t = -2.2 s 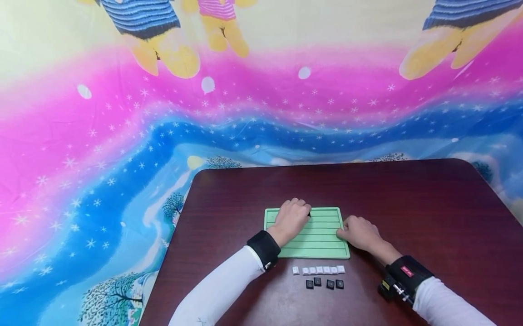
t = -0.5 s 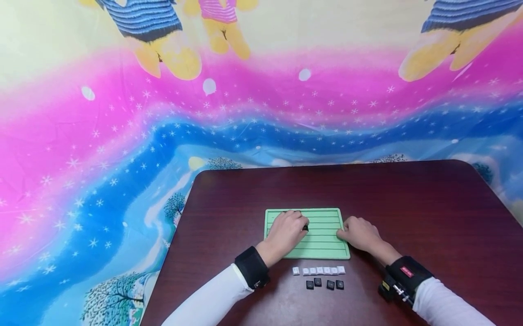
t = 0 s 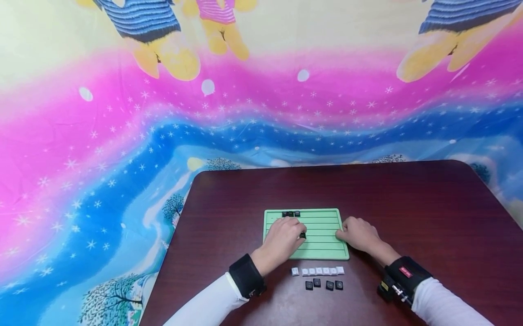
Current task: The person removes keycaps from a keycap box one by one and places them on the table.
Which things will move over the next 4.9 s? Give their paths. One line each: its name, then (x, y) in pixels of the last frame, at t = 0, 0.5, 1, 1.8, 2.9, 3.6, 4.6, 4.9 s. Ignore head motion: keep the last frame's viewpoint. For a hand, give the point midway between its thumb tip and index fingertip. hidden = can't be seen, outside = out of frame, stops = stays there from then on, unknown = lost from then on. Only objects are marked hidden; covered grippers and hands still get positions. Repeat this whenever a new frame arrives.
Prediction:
black keycap: (303, 235) (301, 242) (300, 246) (297, 261) (299, 279) stops
left hand: (309, 236) (307, 242) (305, 247) (302, 263) (303, 281) (302, 281) (299, 250) (297, 236)

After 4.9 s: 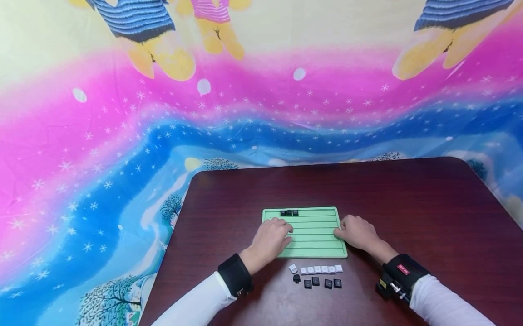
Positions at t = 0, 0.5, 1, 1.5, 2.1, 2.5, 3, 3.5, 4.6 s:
left hand: (295, 235) (296, 227) (297, 220) (297, 216) (298, 212) stops

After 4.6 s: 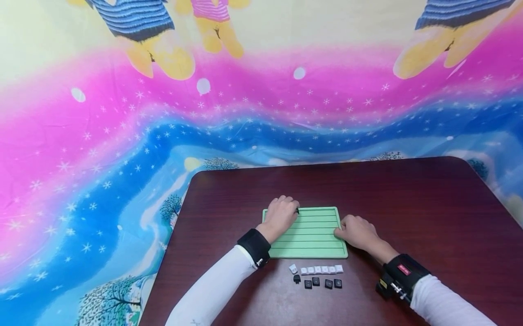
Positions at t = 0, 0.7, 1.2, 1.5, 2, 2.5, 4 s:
black keycap: (297, 211) (298, 214) (299, 218) (298, 221) (295, 224) (293, 227) (287, 244)
left hand: (300, 211) (302, 214) (304, 218) (303, 221) (300, 225) (298, 227) (292, 246)

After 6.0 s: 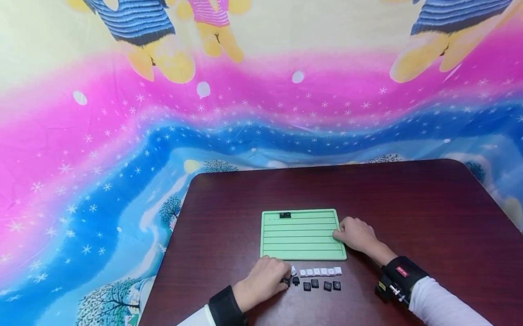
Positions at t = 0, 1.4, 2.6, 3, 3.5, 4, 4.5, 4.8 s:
left hand: (289, 285) (292, 245) (285, 218) (288, 216) stops

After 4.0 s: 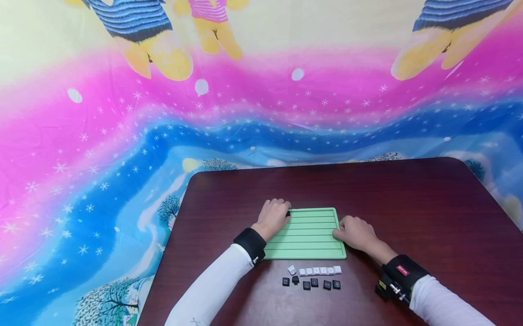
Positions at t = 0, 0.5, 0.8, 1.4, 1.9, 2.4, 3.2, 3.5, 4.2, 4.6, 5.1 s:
black keycap: (288, 214) (288, 213) (289, 213) (290, 210) (289, 211) (286, 214) (281, 219) (280, 223) (279, 230) (279, 236) (277, 244)
left hand: (291, 213) (291, 213) (291, 213) (294, 211) (293, 212) (290, 214) (286, 221) (285, 223) (285, 232) (284, 238) (282, 247)

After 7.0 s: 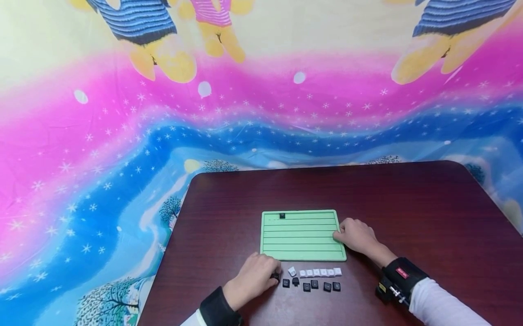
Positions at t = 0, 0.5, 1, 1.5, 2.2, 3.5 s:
left hand: (281, 279) (282, 285) (284, 286) (282, 255) (280, 232) (282, 218)

